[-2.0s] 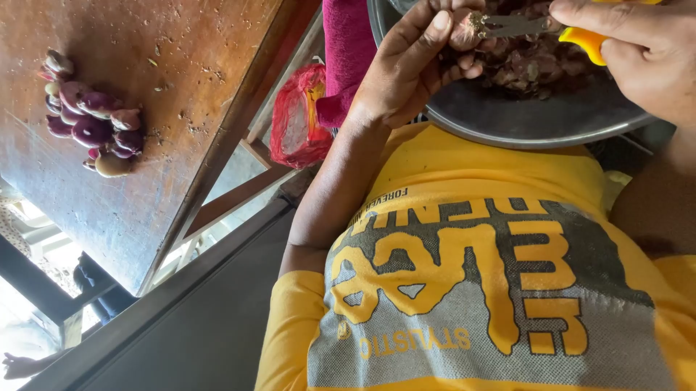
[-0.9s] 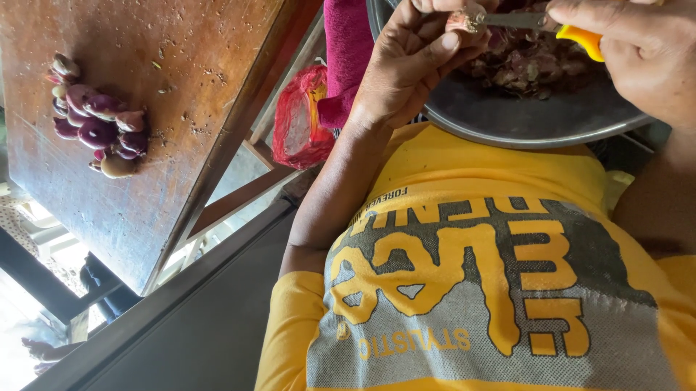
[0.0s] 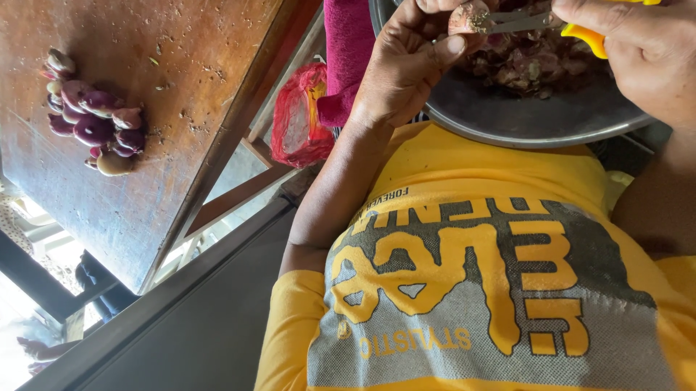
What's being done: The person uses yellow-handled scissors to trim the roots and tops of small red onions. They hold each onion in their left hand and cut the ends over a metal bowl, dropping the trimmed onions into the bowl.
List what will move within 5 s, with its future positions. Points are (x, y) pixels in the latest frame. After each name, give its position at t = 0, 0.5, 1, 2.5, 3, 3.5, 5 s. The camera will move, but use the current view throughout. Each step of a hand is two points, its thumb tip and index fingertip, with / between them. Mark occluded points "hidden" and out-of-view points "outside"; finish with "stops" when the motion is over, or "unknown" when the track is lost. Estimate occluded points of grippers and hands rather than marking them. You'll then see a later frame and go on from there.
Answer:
yellow-handled scissors: (555, 21) (588, 8) (553, 19) (552, 24) (552, 28) (551, 29) (565, 14)
left hand: (459, 45)/(455, 8) (468, 51)/(462, 10) (468, 56)/(460, 7) (461, 44)/(446, 1) (463, 42)/(459, 0) (466, 49)/(462, 1) (452, 32)/outside
right hand: (597, 9)/outside outside (596, 25)/outside (608, 17)/(563, 4) (605, 23)/(564, 6) (607, 32)/(563, 11) (616, 26)/(572, 1)

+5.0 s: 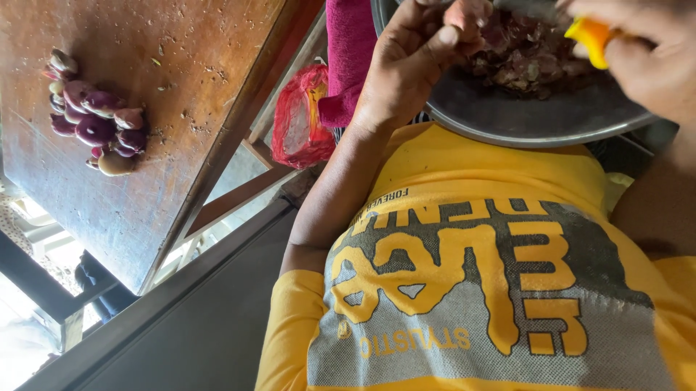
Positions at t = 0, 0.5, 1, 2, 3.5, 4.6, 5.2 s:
yellow-handled scissors: (563, 16) (557, 16) (556, 15) (540, 28) hidden (523, 64) outside
left hand: (452, 33)/outside (439, 20)/(460, 5) (433, 14)/(454, 10) (450, 32)/(464, 6) (297, 132)/(298, 125) outside/(135, 2) outside
right hand: (613, 28)/(570, 4) (603, 21)/outside (603, 23)/outside (593, 22)/(553, 7) unknown

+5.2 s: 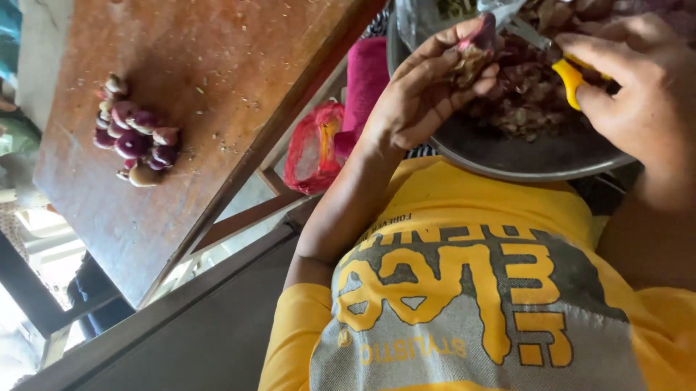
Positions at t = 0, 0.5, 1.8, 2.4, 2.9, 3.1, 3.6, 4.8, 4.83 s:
purple onion with tan patch: (474, 49) (475, 49) (487, 75) (489, 75) (488, 71) (490, 69) (525, 85) (525, 77) (525, 76)
left hand: (451, 59)/(473, 25) (452, 56)/(472, 33) (484, 97)/(491, 46) (479, 94)/(489, 53) (478, 88)/(491, 47) (484, 86)/(497, 46) (513, 101)/(505, 59) (465, 64)/(479, 62) (460, 63)/(477, 60)
right hand: (579, 71)/(565, 34) (589, 70)/(569, 33) (564, 68)/(561, 28) (566, 67)/(563, 30) (556, 72)/(561, 30) (538, 102)/(561, 35) (529, 109)/(551, 37) (526, 96)/(565, 32) (527, 95)/(566, 31)

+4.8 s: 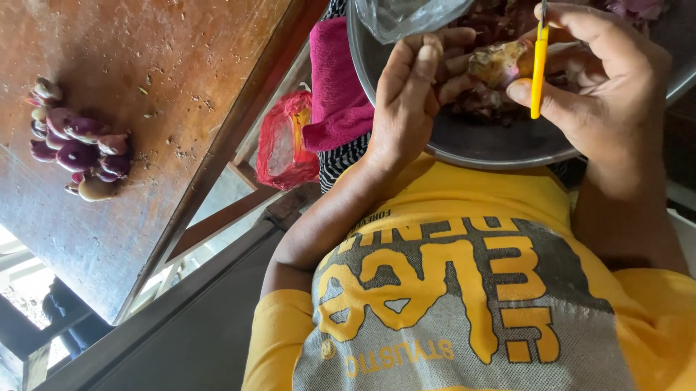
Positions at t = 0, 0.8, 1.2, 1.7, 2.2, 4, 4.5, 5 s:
yellow-handled scissors: (542, 30) (541, 39) (543, 34) (525, 43) (519, 49) hidden (498, 45) (470, 78)
purple onion with tan patch: (500, 64) (495, 56) (487, 66) (487, 79) (484, 72) (85, 212) stops
left hand: (428, 52)/(447, 48) (472, 82)/(489, 45) (479, 93)/(491, 40) (490, 104)/(476, 54) (489, 104)/(486, 47) (88, 227)/(63, 218) (58, 116)/(17, 92) (139, 4)/(105, 35)
right hand: (503, 84)/(543, 11) (504, 91)/(546, 22) (504, 85)/(546, 17) (519, 64)/(530, 20) (501, 84)/(522, 28) unknown

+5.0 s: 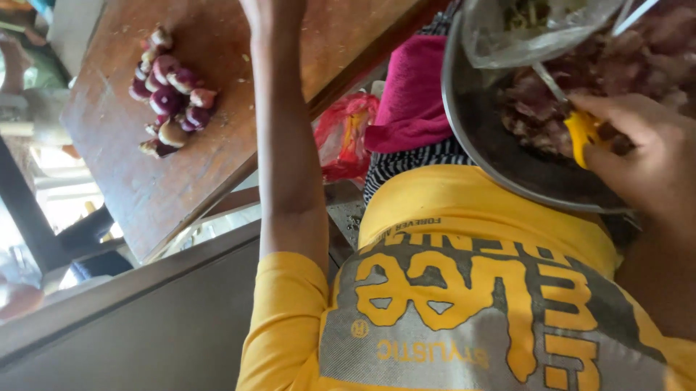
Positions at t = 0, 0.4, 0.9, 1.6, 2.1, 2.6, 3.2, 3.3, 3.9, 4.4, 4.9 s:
yellow-handled scissors: (568, 106) (604, 90) (617, 114) (633, 105) (622, 113) (617, 110) (628, 99) (625, 97) (617, 100) (613, 101) (598, 103)
round pale pink onion: hidden (543, 79) (555, 87) (561, 91) (568, 92) (565, 92) (553, 79) (554, 80) (552, 86) (556, 87) (563, 96)
left hand: outside (541, 100)/(554, 48) (563, 115)/(566, 57) (560, 117)/(566, 66) (546, 114)/(572, 63) (544, 110)/(573, 65) (523, 85)/(551, 64) (525, 89)/(550, 67) (530, 103)/(552, 55) (538, 103)/(557, 58) (548, 114)/(564, 72)
right hand: (590, 138)/(579, 93) (615, 123)/(624, 74) (637, 128)/(637, 95) (674, 117)/(649, 93) (662, 124)/(645, 93) (661, 101)/(634, 91) (679, 106)/(649, 81) (668, 98)/(645, 79) (652, 101)/(638, 82) (666, 104)/(632, 82) (643, 101)/(613, 88)

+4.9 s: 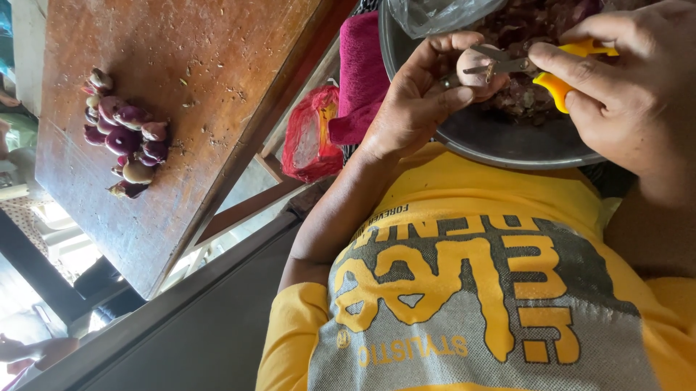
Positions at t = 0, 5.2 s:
yellow-handled scissors: (527, 65) (563, 68)
right hand: (573, 53)/(537, 48) (604, 100)/(578, 50)

